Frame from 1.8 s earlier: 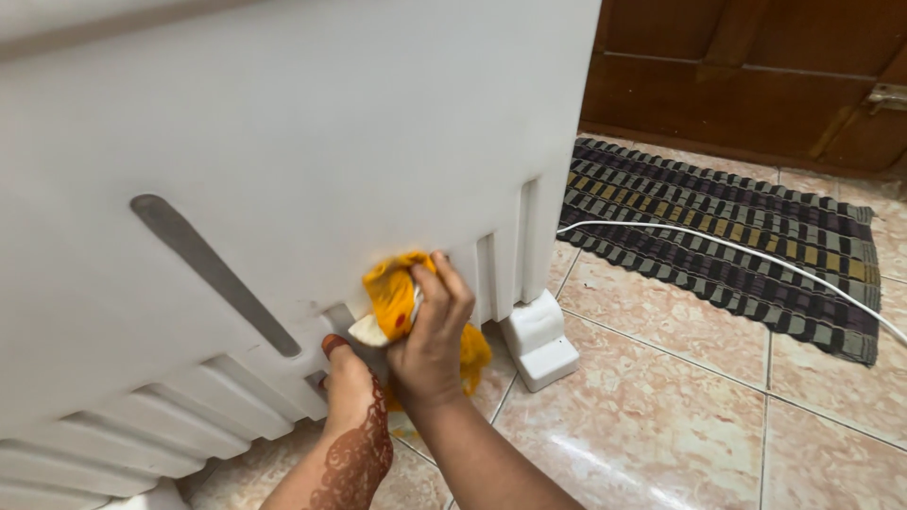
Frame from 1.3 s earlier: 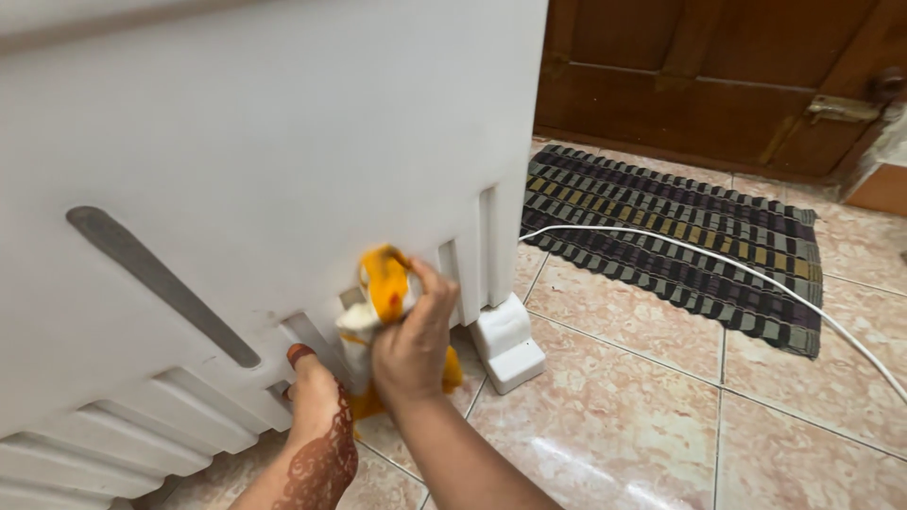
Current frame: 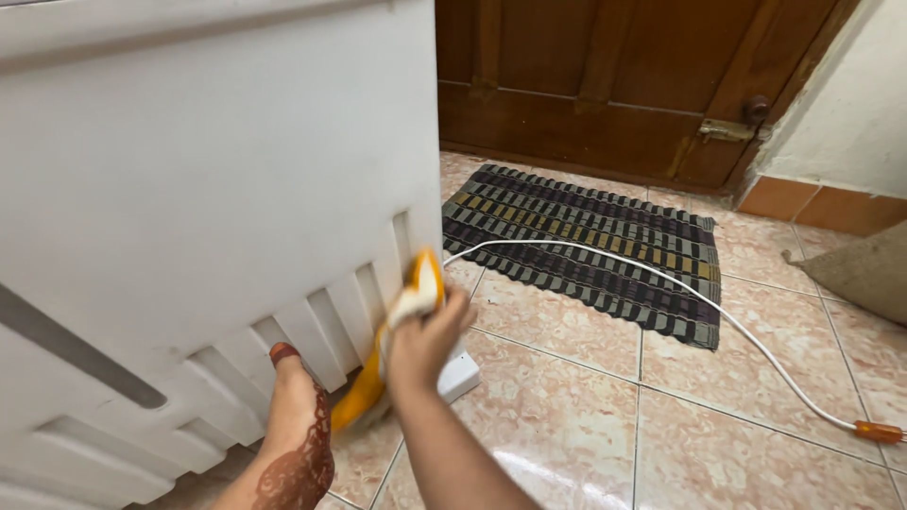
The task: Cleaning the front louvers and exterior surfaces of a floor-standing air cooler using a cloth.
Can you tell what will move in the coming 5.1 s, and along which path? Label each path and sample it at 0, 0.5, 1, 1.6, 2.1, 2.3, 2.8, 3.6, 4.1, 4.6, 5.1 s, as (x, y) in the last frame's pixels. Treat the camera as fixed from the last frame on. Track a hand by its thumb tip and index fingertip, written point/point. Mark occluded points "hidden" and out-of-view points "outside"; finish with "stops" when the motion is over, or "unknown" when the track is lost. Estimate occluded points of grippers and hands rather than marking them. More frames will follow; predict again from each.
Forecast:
yellow and white cloth: (404, 312) (406, 307) (380, 329) (364, 365) outside outside outside outside outside outside outside
right hand: (411, 308)/(436, 289) (400, 315)/(413, 283) (384, 334)/(404, 304) (363, 369)/(379, 342) outside outside (23, 431)/outside (13, 444)/outside (24, 432)/outside (5, 448)/outside outside

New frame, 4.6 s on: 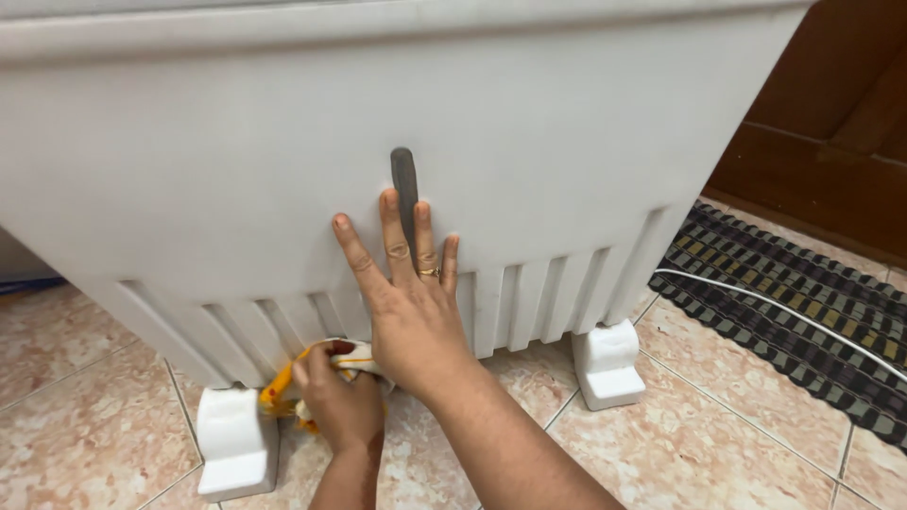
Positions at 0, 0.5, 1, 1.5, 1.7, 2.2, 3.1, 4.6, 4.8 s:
yellow and white cloth: (323, 368) (94, 274) (73, 247) (96, 260) (62, 240) outside outside (292, 293) (293, 281)
left hand: (359, 372)/(342, 348) (103, 235)/(20, 259) (173, 210)/(31, 166) (40, 291)/outside (53, 281)/outside (118, 68)/outside (162, 141)/(76, 98) (409, 268)/(370, 245) (416, 230)/(360, 223)
right hand: (403, 304)/(336, 224) (354, 310)/(321, 227) (162, 263)/(51, 157) (57, 286)/(42, 263) (29, 283)/(6, 259) outside (98, 251)/(0, 209) (370, 313)/(325, 289) (379, 280)/(343, 253)

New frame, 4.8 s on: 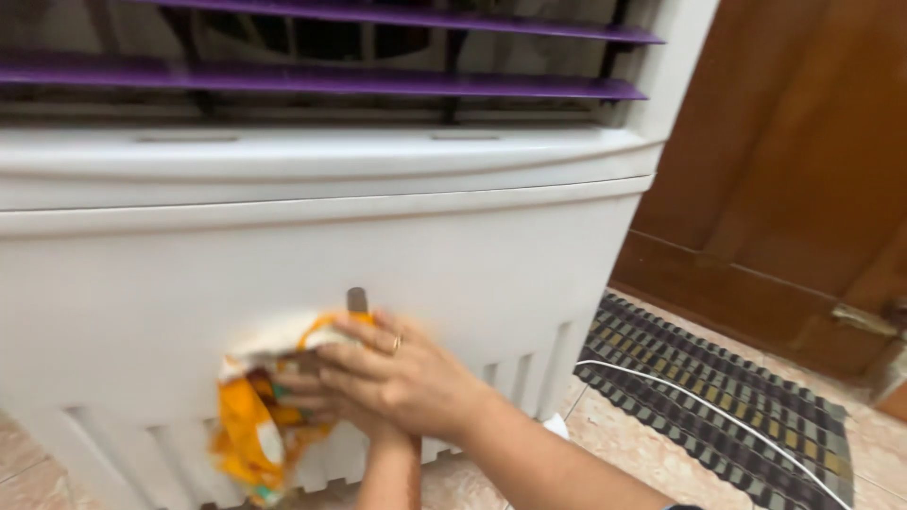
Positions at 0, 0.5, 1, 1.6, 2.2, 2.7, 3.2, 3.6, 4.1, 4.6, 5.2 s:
yellow and white cloth: (272, 390) (334, 313) (388, 338) (482, 376) (625, 307) (726, 264) (678, 242) (651, 230) (696, 246) (646, 367) (667, 290)
left hand: (381, 333)/(332, 330) (450, 274)/(390, 254) (471, 327)/(444, 291) (534, 397)/(537, 350) (642, 262)/(669, 216) (708, 244)/(719, 221) (615, 217)/(618, 207) (598, 198)/(612, 182) (597, 226)/(603, 175) (599, 235)/(600, 189) (580, 229)/(599, 190)
right hand: (353, 388)/(323, 367) (455, 307)/(436, 269) (487, 351)/(489, 302) (546, 397)/(569, 346) (650, 256)/(691, 238) (663, 264)/(709, 241) (627, 243)/(671, 189) (607, 230)/(619, 175) (677, 235)/(730, 190) (630, 336)/(663, 330) (617, 291)/(663, 241)

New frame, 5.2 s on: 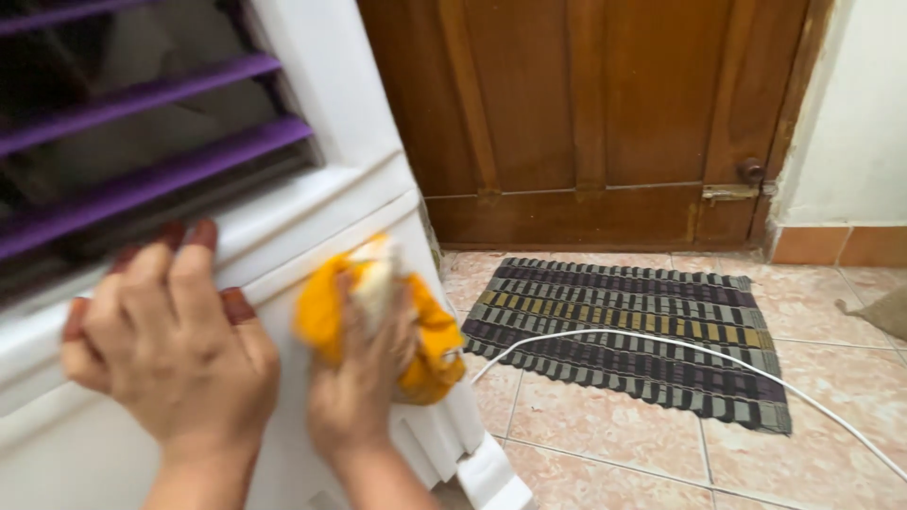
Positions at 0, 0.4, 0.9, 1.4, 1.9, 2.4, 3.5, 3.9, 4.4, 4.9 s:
yellow and white cloth: (380, 319) (302, 297) (133, 145) outside outside hidden outside outside (3, 29) (22, 26)
left hand: (218, 312)/(206, 262) (160, 300)/(157, 258) outside outside unknown
right hand: (329, 344)/(342, 272) (250, 348)/(221, 252) (143, 225)/(85, 127) outside unknown

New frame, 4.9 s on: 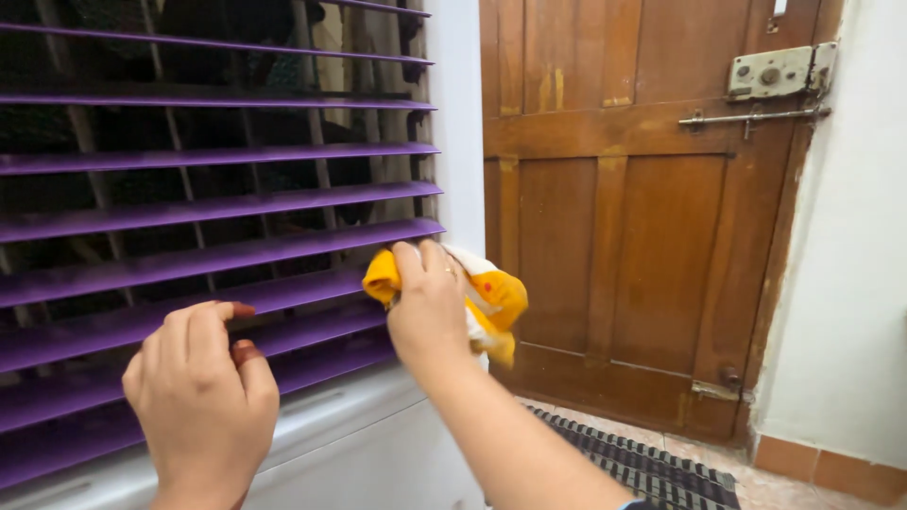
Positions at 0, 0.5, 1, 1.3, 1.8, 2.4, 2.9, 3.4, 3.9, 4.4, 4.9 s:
yellow and white cloth: (451, 295) (207, 358) outside outside outside outside (224, 275) (385, 261) (377, 215) (153, 250) (20, 265)
left hand: (241, 345)/(237, 317) (38, 374)/(34, 337) outside outside outside outside (89, 313)/(101, 269) (274, 285)/(270, 247) (239, 267)/(223, 226) (21, 267)/outside outside
right hand: (398, 287)/(386, 250) (57, 381)/(63, 327) outside unknown

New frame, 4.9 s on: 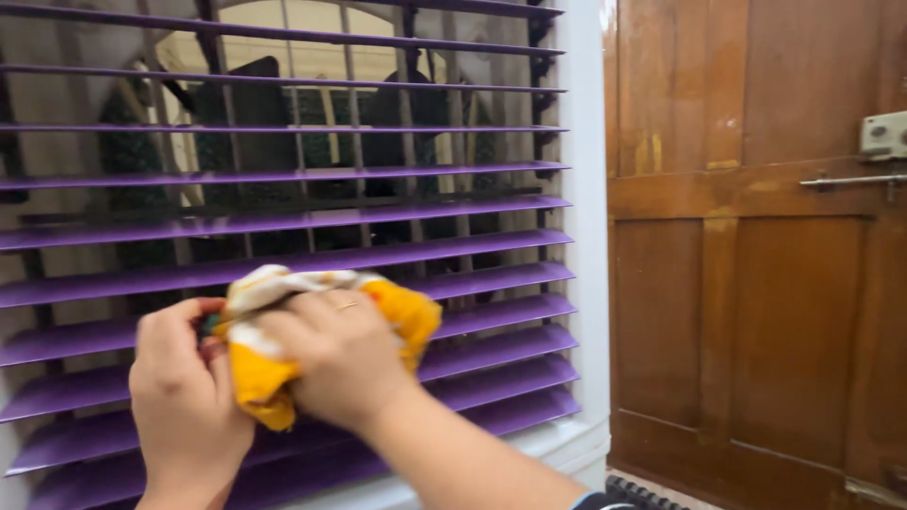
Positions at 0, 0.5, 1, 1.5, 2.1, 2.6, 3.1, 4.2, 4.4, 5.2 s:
yellow and white cloth: (312, 326) (35, 355) (80, 360) (137, 352) (213, 339) (436, 301) (350, 328) (504, 265) (517, 266) (370, 265)
left hand: (219, 340)/(213, 308) outside outside (50, 346)/outside (97, 330)/(63, 339) (136, 326)/(98, 335) (262, 328)/(263, 325) (447, 273)/(436, 245) (442, 275)/(436, 247) (330, 272)/(305, 252)
right hand: (284, 345)/(273, 319) outside (79, 360)/(53, 325) (127, 368)/(89, 328) (197, 347)/(150, 309) (427, 301)/(407, 271) (372, 321)/(331, 288) (510, 261)/(496, 232) (503, 270)/(499, 243) (350, 296)/(346, 281)

